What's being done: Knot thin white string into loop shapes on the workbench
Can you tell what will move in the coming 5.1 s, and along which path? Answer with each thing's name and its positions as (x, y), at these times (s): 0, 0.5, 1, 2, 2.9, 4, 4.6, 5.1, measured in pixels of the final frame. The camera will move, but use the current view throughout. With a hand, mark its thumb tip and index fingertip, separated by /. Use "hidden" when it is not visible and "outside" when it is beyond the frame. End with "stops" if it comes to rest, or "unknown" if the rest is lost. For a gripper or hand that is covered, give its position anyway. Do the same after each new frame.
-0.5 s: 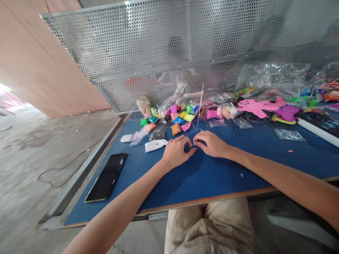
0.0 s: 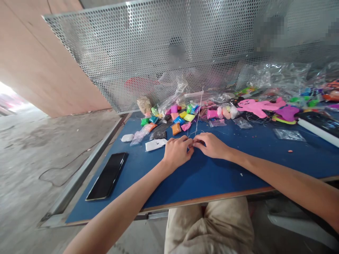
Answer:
left hand: (191, 147)/(191, 147) (192, 145)/(193, 143) (193, 146)/(193, 141) (191, 141)/(193, 139) (191, 138)/(186, 131) (191, 148)/(192, 147) (192, 144)/(192, 142) (193, 144)/(194, 142)
right hand: (195, 144)/(194, 146) (196, 143)/(196, 145) (196, 141)/(196, 142) (196, 140)/(195, 141) (201, 138)/(195, 139) (196, 144)/(196, 143) stops

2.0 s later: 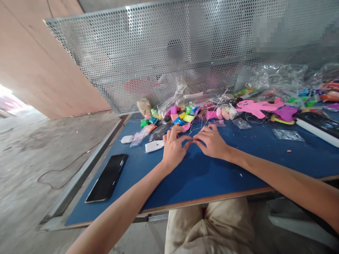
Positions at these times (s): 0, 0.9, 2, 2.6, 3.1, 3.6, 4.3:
left hand: (191, 142)/(192, 140) (190, 139)/(186, 132) (191, 149)/(191, 148) (191, 145)/(192, 143) (192, 145)/(193, 143) (192, 144)/(191, 144) (193, 148)/(195, 148)

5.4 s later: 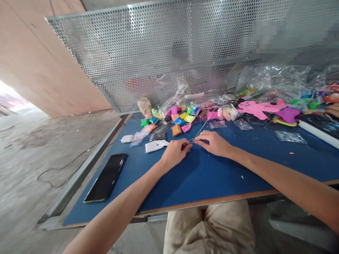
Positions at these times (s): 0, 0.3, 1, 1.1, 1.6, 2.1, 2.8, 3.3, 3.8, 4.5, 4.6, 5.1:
left hand: (191, 146)/(191, 148) (192, 145)/(192, 146) (194, 147)/(191, 149) (194, 147)/(190, 149) (194, 147)/(190, 148) (192, 148)/(190, 149) (192, 148)/(193, 146) (191, 147)/(189, 149) (193, 152)/(193, 151) (191, 149)/(193, 150) (191, 149)/(193, 149) (191, 141)/(190, 139)
right hand: (196, 142)/(193, 143) (196, 142)/(193, 143) (197, 143)/(196, 144) (197, 143)/(196, 144) (196, 145)/(196, 146) (196, 145)/(197, 149) (197, 145)/(197, 149) (197, 146)/(198, 153) (196, 150)/(198, 152) (196, 150)/(198, 152) (197, 150)/(198, 151) (198, 146)/(198, 146)

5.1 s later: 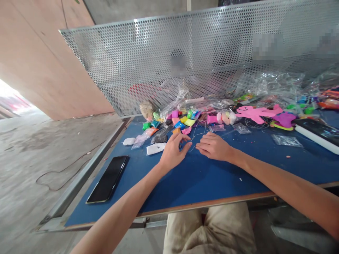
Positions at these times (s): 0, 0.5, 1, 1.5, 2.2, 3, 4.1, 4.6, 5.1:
thin white string: (195, 140) (196, 146) (195, 148) (195, 150) (194, 150) (196, 149) (196, 146) (197, 140) (196, 141)
left hand: (191, 143)/(191, 141) (197, 150)/(196, 154) (197, 154)/(196, 157) (197, 158)/(193, 161) (197, 155)/(194, 156) (197, 155)/(195, 160) (197, 155)/(195, 157) (194, 149)/(194, 145) (193, 149)/(192, 148)

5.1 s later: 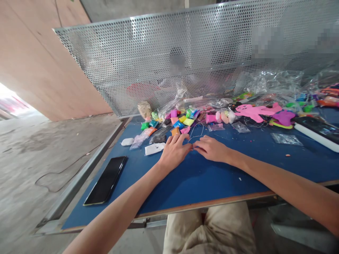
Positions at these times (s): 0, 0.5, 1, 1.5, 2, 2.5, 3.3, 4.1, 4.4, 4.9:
thin white string: (194, 140) (195, 142) (193, 139) (192, 139) (195, 144) (192, 143) (194, 150) (195, 150) (196, 149) (196, 140)
left hand: (191, 149)/(191, 148) (192, 149)/(193, 149) (193, 150)/(191, 148) (190, 147)/(193, 144) (190, 147)/(192, 146) (186, 136)/(187, 141) (192, 143)/(194, 148) (193, 144)/(195, 147) (193, 145)/(195, 144) (197, 148)/(191, 137)
right hand: (196, 149)/(195, 150) (196, 148)/(196, 149) (196, 147)/(198, 147) (198, 143)/(196, 143) (198, 143)/(197, 152) (197, 139)/(189, 131) (197, 144)/(195, 146) (197, 143)/(196, 142) (197, 141)/(195, 140) (200, 142)/(197, 141)

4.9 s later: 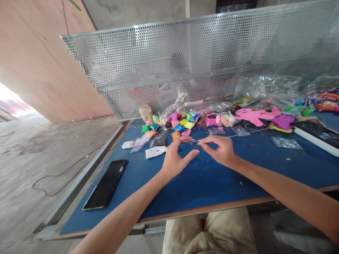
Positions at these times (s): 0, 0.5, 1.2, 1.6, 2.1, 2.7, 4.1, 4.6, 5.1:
thin white string: (197, 143) (198, 150) (198, 151) (197, 151) (196, 149) (195, 144) (194, 148) (194, 147) (194, 143)
left hand: (198, 151)/(192, 140) (198, 154)/(196, 152) (197, 153)/(195, 154) (196, 154)/(194, 155) (194, 149)/(194, 150) (191, 145)/(193, 143) (195, 145)/(195, 145) stops
right hand: (201, 146)/(198, 144) (202, 153)/(195, 152) (202, 153)/(197, 153) (201, 152)/(199, 154) (198, 150)/(197, 151) (198, 145)/(195, 144) (195, 146)/(193, 148) (196, 144)/(195, 146) (196, 143)/(195, 144)

